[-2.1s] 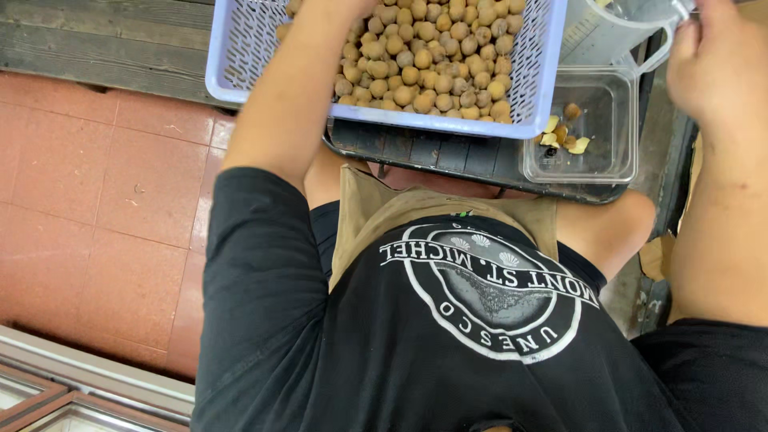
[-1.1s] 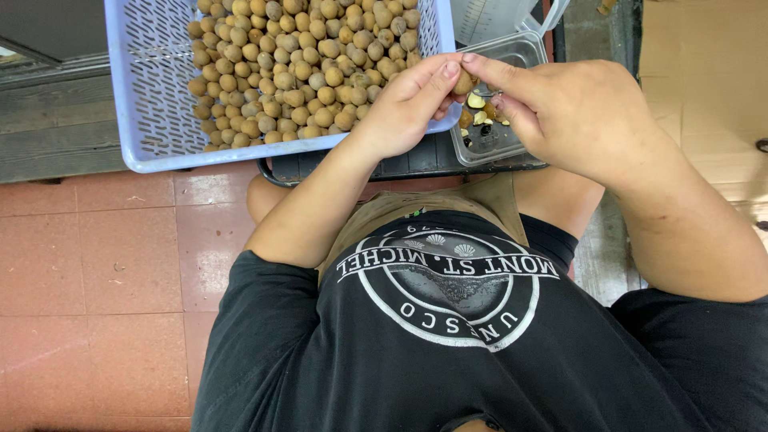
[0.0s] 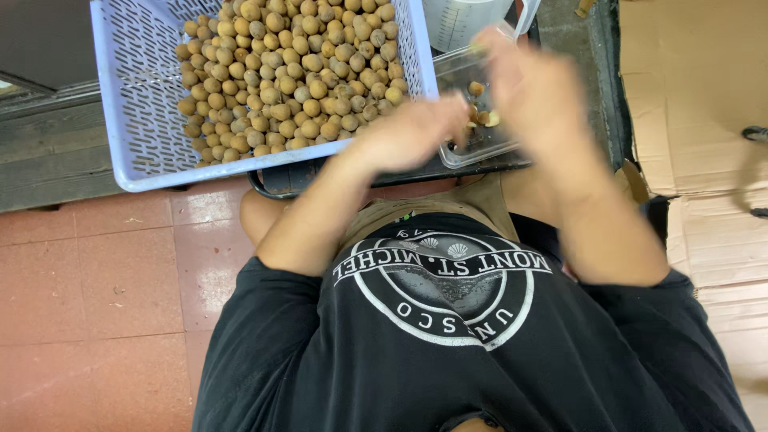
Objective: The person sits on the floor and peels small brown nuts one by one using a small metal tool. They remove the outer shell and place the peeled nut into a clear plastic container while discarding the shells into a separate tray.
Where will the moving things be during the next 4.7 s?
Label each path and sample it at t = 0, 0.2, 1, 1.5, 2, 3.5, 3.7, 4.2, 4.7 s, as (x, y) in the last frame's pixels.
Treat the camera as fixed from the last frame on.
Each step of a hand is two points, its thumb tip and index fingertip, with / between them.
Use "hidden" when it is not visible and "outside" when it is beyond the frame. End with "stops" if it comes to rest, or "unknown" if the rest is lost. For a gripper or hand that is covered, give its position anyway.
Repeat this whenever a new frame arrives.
small metal pitting tool: (488, 93) (492, 93) (492, 103) (497, 99) (472, 83) (468, 91) (460, 107) (474, 107) (471, 93)
round brown longan: (465, 106) (469, 109) (458, 85) (424, 60) (444, 63) (454, 86) (448, 107) (449, 96) (449, 85)
left hand: (457, 92)/(457, 117) (463, 102)/(480, 111) (456, 103)/(457, 67) (423, 74)/(418, 35) (435, 80)/(442, 41) (446, 87)/(452, 75) (449, 71)/(450, 103) (454, 74)/(446, 103) (445, 47)/(447, 108)
right hand: (492, 62)/(478, 46) (506, 82)/(500, 63) (474, 99)/(480, 84) (475, 124)/(488, 114) (485, 99)/(480, 81) (483, 104)/(484, 95) (482, 112)/(477, 102) (478, 107)/(476, 106) (483, 90)/(470, 108)

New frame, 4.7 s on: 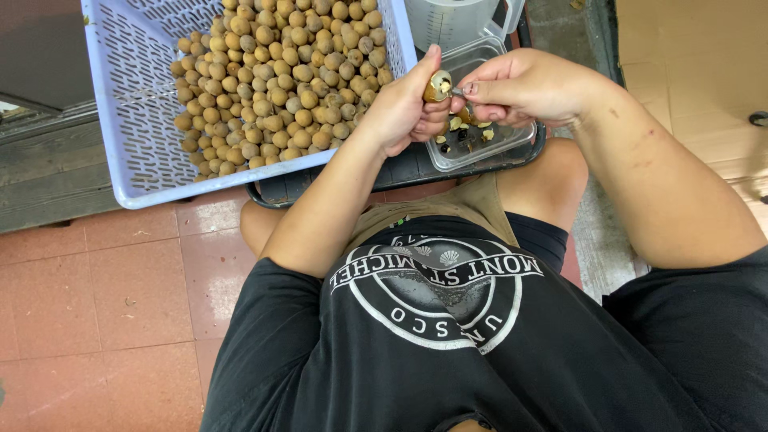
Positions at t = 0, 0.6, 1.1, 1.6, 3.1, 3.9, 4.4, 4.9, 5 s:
small metal pitting tool: (460, 94) (470, 79) (483, 74) (477, 94) hidden hidden outside (445, 73) (432, 79)
round brown longan: (438, 86) (444, 81) (427, 66) (437, 64) (457, 75) hidden hidden hidden hidden
left hand: (432, 49)/(437, 110) (438, 92)/(449, 53) (415, 66)/(432, 41) (428, 76)/(426, 50) (446, 62)/(466, 60) (454, 71)/(460, 59) unknown
right hand: (472, 90)/(461, 108) (461, 87)/(459, 71) (467, 69)/(470, 64) (480, 96)/(464, 53) (487, 90)/(460, 57) (502, 6)/outside outside (455, 69)/(443, 60) (449, 86)/(430, 71)

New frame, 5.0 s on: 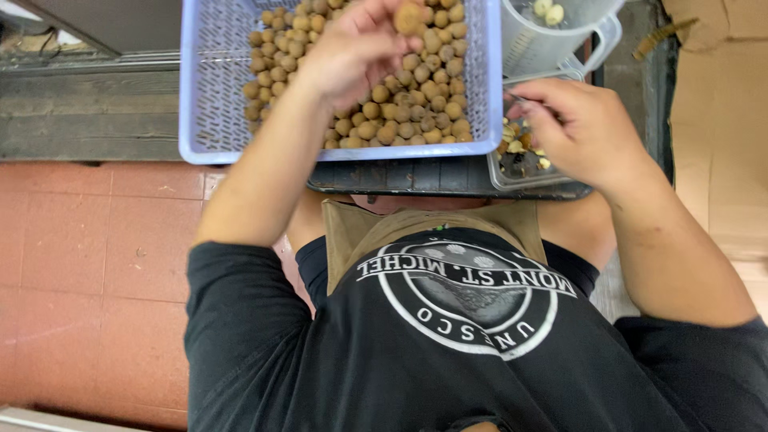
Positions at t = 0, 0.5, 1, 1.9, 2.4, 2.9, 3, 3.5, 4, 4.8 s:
small metal pitting tool: (514, 98) (524, 112) (535, 125) (550, 141) (550, 145) (553, 131) (555, 129) (540, 130) (546, 136) (528, 127)
round brown longan: (409, 17) (499, 94) (504, 102) (523, 127) (531, 136) (534, 115) (538, 114) (529, 123) (528, 132) (518, 118)
left hand: (401, 40)/(414, 8) (487, 94)/(510, 80) (497, 104)/(517, 90) (522, 133)/(532, 112) (532, 145)/(540, 119) (524, 127)/(542, 95) (527, 129)/(542, 97) (526, 124)/(532, 112) (525, 114)/(523, 117) (521, 101)/(512, 111)
right hand: (529, 108)/(514, 90) (535, 122)/(512, 78) (537, 127)/(516, 90) (556, 152)/(558, 134) (565, 153)/(565, 147) (562, 147)/(561, 134) (561, 143)/(560, 132) (543, 145)/(553, 134) (542, 142)/(550, 138) (533, 138)/(542, 136)

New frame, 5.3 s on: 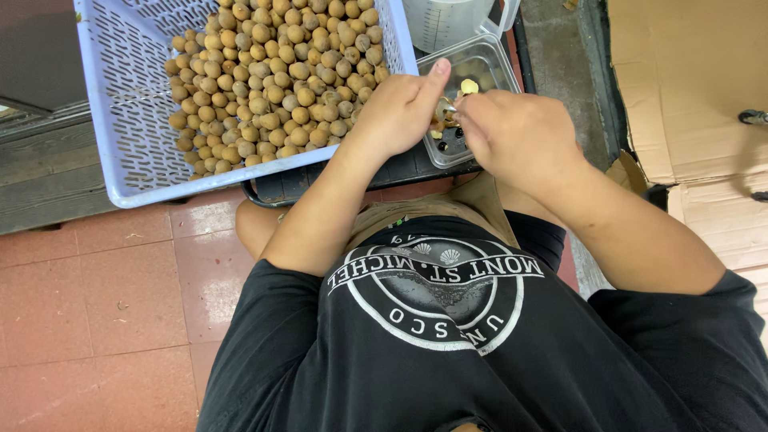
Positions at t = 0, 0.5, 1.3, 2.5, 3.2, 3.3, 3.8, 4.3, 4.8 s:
small metal pitting tool: (452, 108) (459, 102) (478, 73) hidden hidden hidden hidden hidden (455, 82)
round brown longan: (442, 92) (439, 90) (451, 73) (448, 62) (463, 69) (467, 66) hidden hidden hidden
left hand: (444, 65)/(426, 115) (438, 48)/(442, 100) (442, 86)/(450, 52) (434, 70)/(437, 45) (455, 49)/(470, 41) (460, 47)/(476, 39) unknown
right hand: (465, 117)/(465, 112) (464, 93)/(458, 107) (468, 83)/(466, 66) (483, 90)/(469, 41) (480, 78)/(453, 53) (482, 74)/(456, 49) unknown

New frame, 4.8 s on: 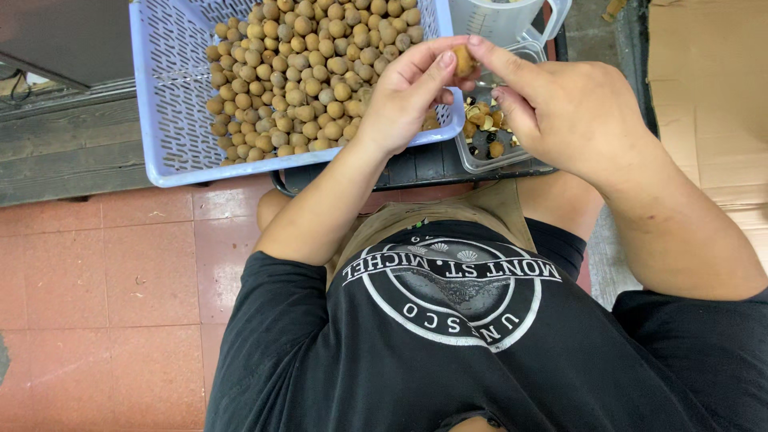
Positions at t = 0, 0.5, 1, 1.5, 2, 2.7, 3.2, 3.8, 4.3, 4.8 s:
small metal pitting tool: (486, 86) hidden hidden hidden hidden hidden (514, 97) (506, 99) (517, 93) (509, 102)
round brown longan: (462, 60) (466, 73) (468, 70) (468, 84) (485, 93) (496, 110) (493, 78) (491, 93) (498, 88) (490, 98)
left hand: (452, 61)/(471, 40) (456, 70)/(477, 65) (462, 62)/(475, 73) (469, 81)/(476, 111) (480, 87)/(493, 87) (485, 108)/(503, 105) (480, 91)/(493, 58) (482, 95)/(496, 80) (491, 85)/(494, 79) (492, 64)/(488, 112)
right hand: (500, 94)/(473, 42) (498, 99)/(474, 59) (485, 85)/(473, 54) (502, 72)/(489, 55) (525, 117)/(520, 81) (516, 104)/(509, 79) (530, 115)/(524, 99) (520, 115)/(519, 100) (521, 108)/(528, 100) (525, 117)/(527, 110)

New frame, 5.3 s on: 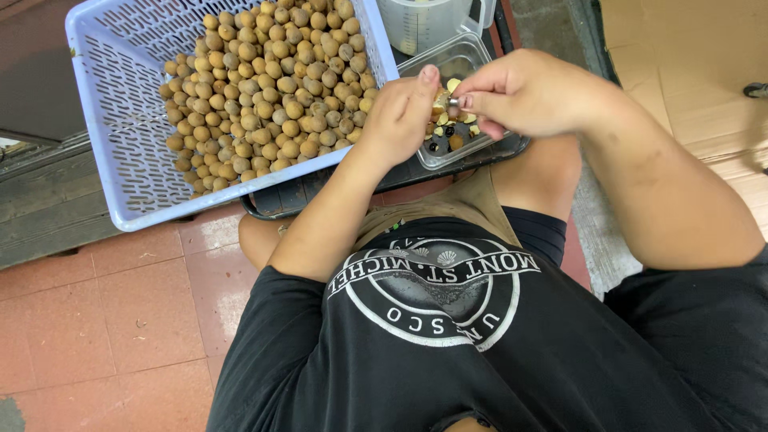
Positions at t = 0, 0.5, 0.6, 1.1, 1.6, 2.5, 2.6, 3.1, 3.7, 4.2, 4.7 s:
small metal pitting tool: (456, 102) (446, 93) (447, 93) (455, 78) (447, 70) hidden hidden hidden hidden hidden outside
round brown longan: (439, 101) (425, 88) (425, 91) (430, 82) (430, 84) (434, 78) (431, 85) (450, 72) (443, 86) (472, 60) hidden
left hand: (430, 73)/(427, 111) (416, 58)/(425, 113) (414, 57)/(420, 109) (424, 96)/(429, 54) (424, 98)/(429, 65) (422, 83)/(426, 61) (422, 85)/(426, 66) (434, 76)/(445, 52) (434, 91)/(445, 73) (425, 79)/(437, 61) (274, 96)/(280, 76)
right hand: (462, 104)/(455, 116) (453, 87)/(444, 109) (460, 89)/(449, 108) (454, 91)/(448, 70) (448, 81)/(444, 70) (458, 96)/(434, 52) (459, 96)/(425, 63) (470, 88)/(454, 62) (463, 102)/(447, 70) (492, 82)/(479, 45) outside

